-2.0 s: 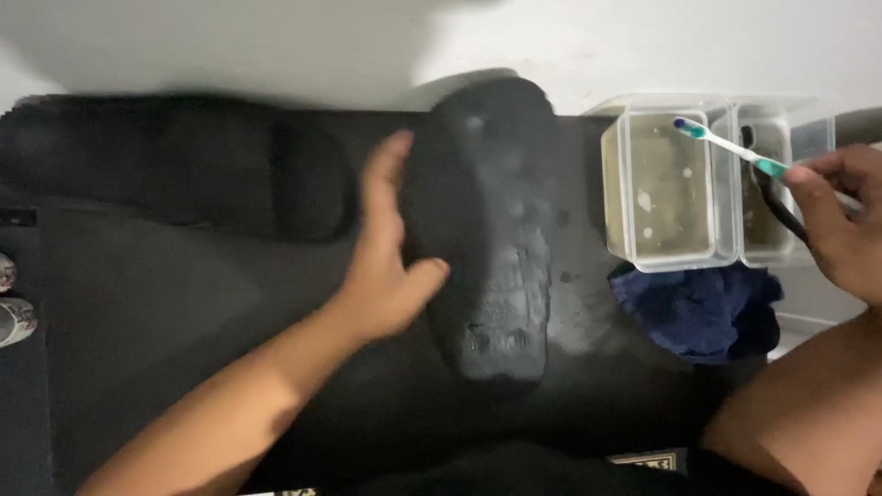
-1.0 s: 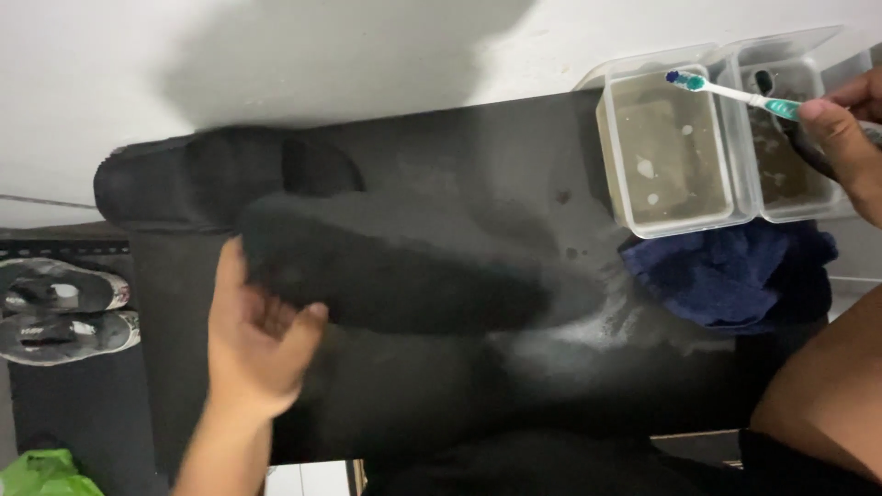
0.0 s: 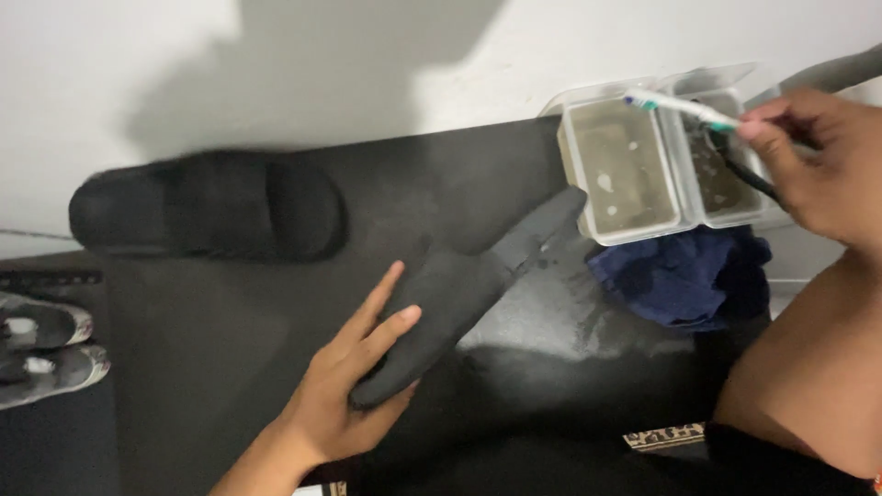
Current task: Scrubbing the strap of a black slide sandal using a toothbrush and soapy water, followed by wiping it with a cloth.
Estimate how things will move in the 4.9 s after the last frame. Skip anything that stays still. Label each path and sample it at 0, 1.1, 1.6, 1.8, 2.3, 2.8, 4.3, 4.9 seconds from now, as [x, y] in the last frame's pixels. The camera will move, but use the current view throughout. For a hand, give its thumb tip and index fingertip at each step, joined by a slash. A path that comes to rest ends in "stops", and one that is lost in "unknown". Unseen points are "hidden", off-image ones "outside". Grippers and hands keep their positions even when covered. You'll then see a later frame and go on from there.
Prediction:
black slide sandal: [462, 292] [462, 247] [463, 247] [464, 236] [461, 230] [459, 230] [444, 212] [449, 216]
white and teal toothbrush: [719, 123] [707, 126] [721, 127] [717, 131] [718, 133] [731, 139] [732, 155] [734, 137]
left hand: [412, 375]/[417, 311] [429, 354]/[402, 205] [440, 360]/[394, 211] [430, 349]/[377, 193] [448, 332]/[418, 221] [459, 325]/[401, 218] [409, 314]/[406, 211] [411, 313]/[410, 213]
right hand: [745, 119]/[746, 121] [708, 129]/[720, 127] [748, 124]/[741, 145] [728, 130]/[742, 149] [732, 132]/[743, 138] [739, 142]/[755, 145] [759, 146]/[761, 183] [764, 131]/[756, 172]

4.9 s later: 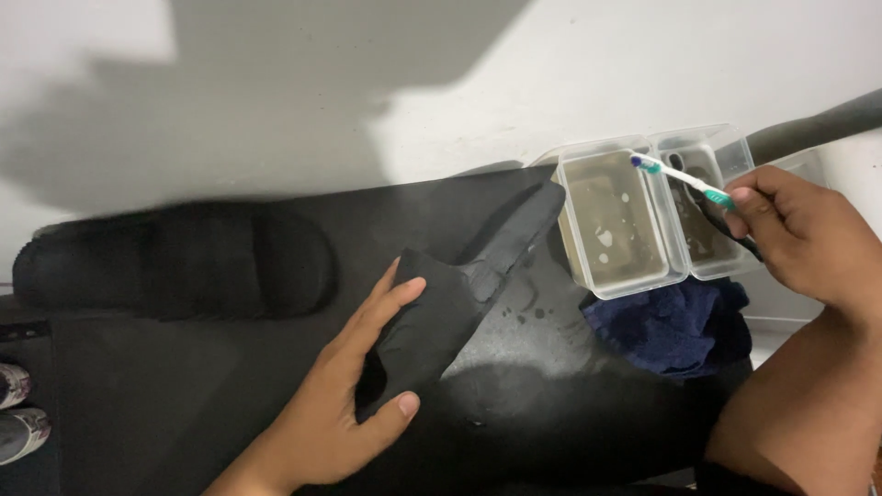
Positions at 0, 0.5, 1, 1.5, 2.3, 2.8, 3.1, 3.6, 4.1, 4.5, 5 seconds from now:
black slide sandal: [458, 287] [454, 296] [459, 310] [473, 309] [467, 309] [459, 301] [453, 299] [438, 318] [458, 337] [465, 339] [443, 320]
white and teal toothbrush: [714, 196] [614, 233] [614, 249] [591, 258] [556, 306] [588, 262] [570, 278] [548, 314] [596, 299] [581, 312] [579, 296]
left hand: [420, 393]/[416, 284] [429, 394]/[417, 288] [422, 404]/[426, 288] [462, 416]/[425, 285] [459, 410]/[421, 280] [439, 393]/[408, 270] [427, 388]/[398, 268] [424, 413]/[391, 291] [429, 434]/[409, 318] [429, 439]/[413, 320] [407, 410]/[386, 297]
right hand: [742, 192]/[735, 229] [630, 256]/[609, 223] [621, 267]/[614, 249] [601, 272]/[589, 258] [567, 321]/[551, 308] [597, 273]/[584, 264] [577, 290]/[568, 278] [556, 323]/[546, 318] [605, 316]/[597, 294] [598, 339]/[581, 318] [585, 313]/[582, 315]

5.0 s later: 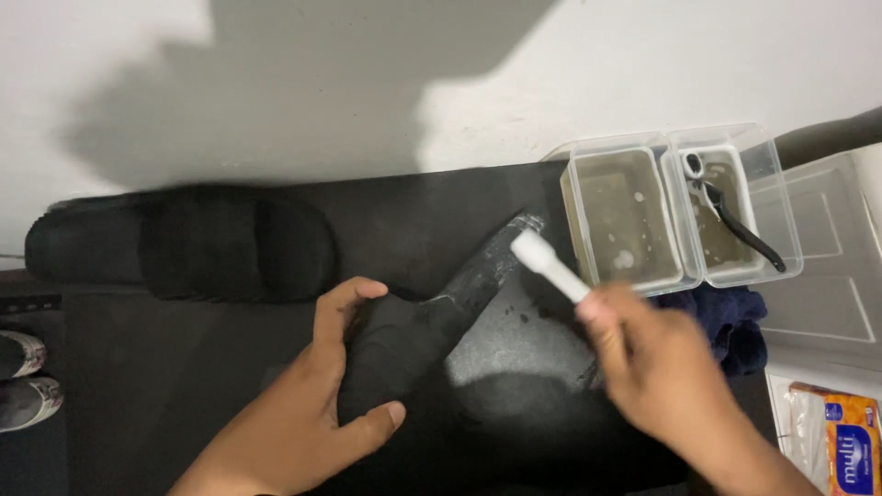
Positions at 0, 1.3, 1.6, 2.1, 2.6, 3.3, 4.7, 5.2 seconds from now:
black slide sandal: [441, 317] [455, 329] [446, 320] [441, 317] [440, 317] [451, 329] [443, 331] [467, 347]
white and teal toothbrush: [586, 299] [581, 329] [553, 351] [578, 316] [550, 348] [562, 341] [590, 318] [629, 296]
left hand: [399, 406]/[385, 291] [426, 431]/[410, 311] [416, 417]/[399, 303] [409, 415]/[391, 302] [410, 415]/[387, 300] [421, 428]/[403, 308] [384, 421]/[382, 307] [415, 446]/[401, 325]
right hand: [590, 318]/[588, 319] [599, 352]/[575, 336] [577, 369]/[551, 367] [587, 340]/[570, 334] [552, 363]/[558, 377] [572, 365]/[554, 352] [600, 336]/[589, 345] [631, 307]/[653, 350]

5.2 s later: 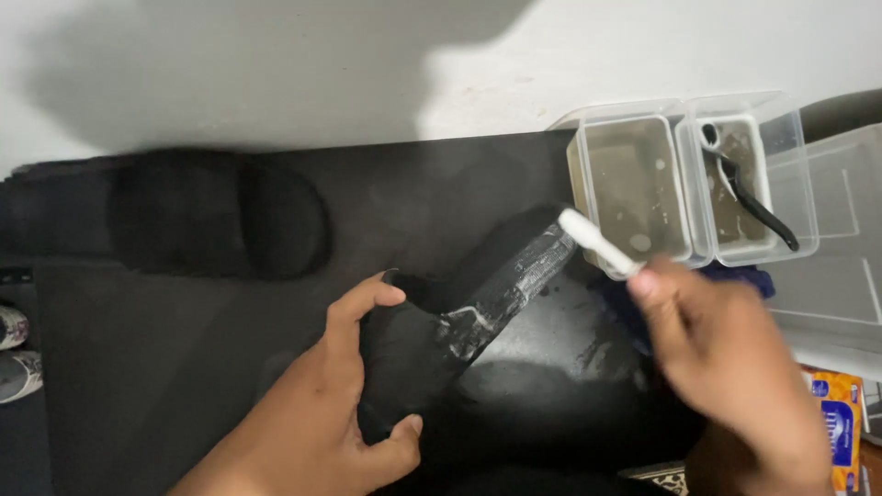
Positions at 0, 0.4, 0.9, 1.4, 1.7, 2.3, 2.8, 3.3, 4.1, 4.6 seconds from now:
black slide sandal: [466, 324] [466, 325] [466, 323] [474, 319] [475, 319] [473, 317] [454, 301] [455, 297] [458, 306] [456, 311]
white and teal toothbrush: [637, 273] [669, 277] [652, 261] [579, 311] [552, 327] [565, 318] [615, 256] [577, 304] [755, 192] [741, 213]
left hand: [410, 425]/[396, 300] [412, 432]/[397, 307] [416, 423]/[396, 294] [430, 422]/[405, 308] [438, 423]/[407, 302] [434, 418]/[412, 297] [420, 401]/[387, 284] [424, 402]/[392, 282] [417, 406]/[394, 288] [412, 405]/[392, 291]
right hand: [639, 284]/[660, 329] [674, 280]/[716, 324] [653, 268]/[680, 315] [580, 322]/[607, 356] [553, 340]/[577, 361] [581, 339]/[570, 355] [621, 270]/[644, 310] [578, 321]/[588, 340] [755, 205]/[768, 191] [737, 212]/[743, 208]

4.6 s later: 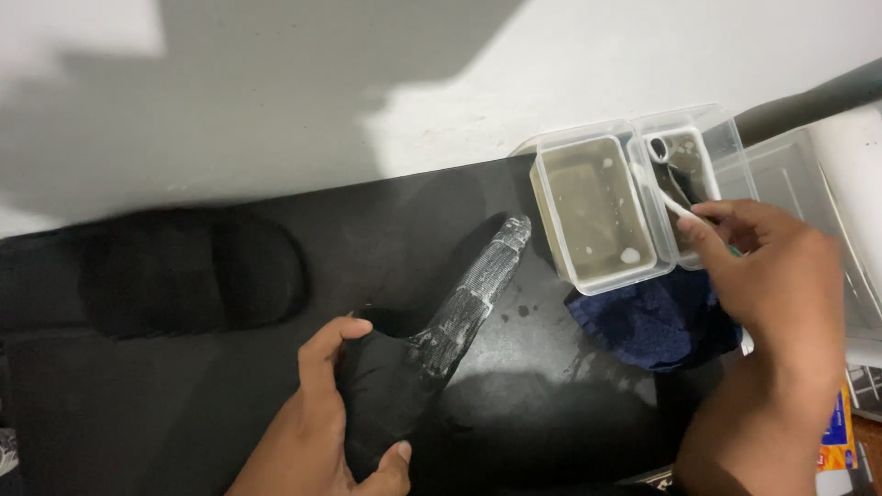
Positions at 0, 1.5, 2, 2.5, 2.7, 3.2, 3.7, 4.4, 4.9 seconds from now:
black slide sandal: [434, 344] [439, 347] [445, 352] [445, 351] [443, 352] [439, 352] [449, 350] [445, 359] [439, 351]
black curved-handle brush: [679, 186] [742, 139] [778, 155] [769, 160] [785, 157] [788, 159] [623, 232] [616, 240] [601, 255]
left hand: [399, 445]/[369, 332] [401, 445]/[368, 333] [408, 452]/[374, 336] [409, 454]/[373, 337] [408, 458]/[371, 335] [406, 456]/[373, 337] [422, 463]/[385, 345] [423, 469]/[394, 347] [427, 458]/[381, 336]
right hand: [688, 221]/[693, 217] [724, 153]/[758, 140] [765, 157]/[797, 160] [757, 167]/[797, 175] [785, 164]/[813, 164] [808, 153]/[828, 158] [644, 231]/[625, 215] [605, 210]/[565, 206] [517, 246]/[567, 295]

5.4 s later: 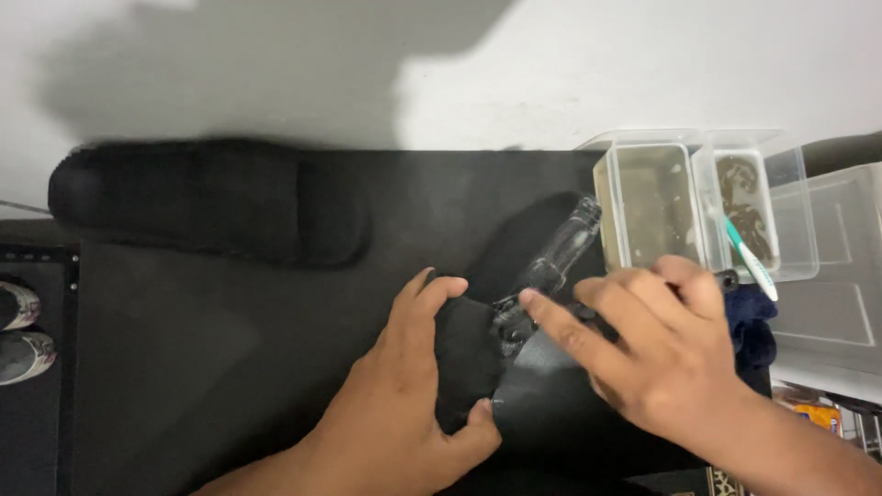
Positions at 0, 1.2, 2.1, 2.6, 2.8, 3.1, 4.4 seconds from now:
black curved-handle brush: [613, 303] [647, 268] [683, 226] [656, 273] [616, 334] [583, 365] [668, 293]
left hand: [491, 406]/[465, 286] [481, 401]/[447, 277] [477, 400]/[452, 280] [473, 398]/[446, 278] [472, 402]/[445, 282] [478, 405]/[448, 284] [485, 422]/[468, 299]
right hand: [590, 322]/[531, 292] [558, 250]/[619, 352] [648, 247]/[613, 207] [647, 281]/[630, 246] [587, 313]/[561, 273] [575, 349]/[534, 301] [646, 281]/[621, 235]

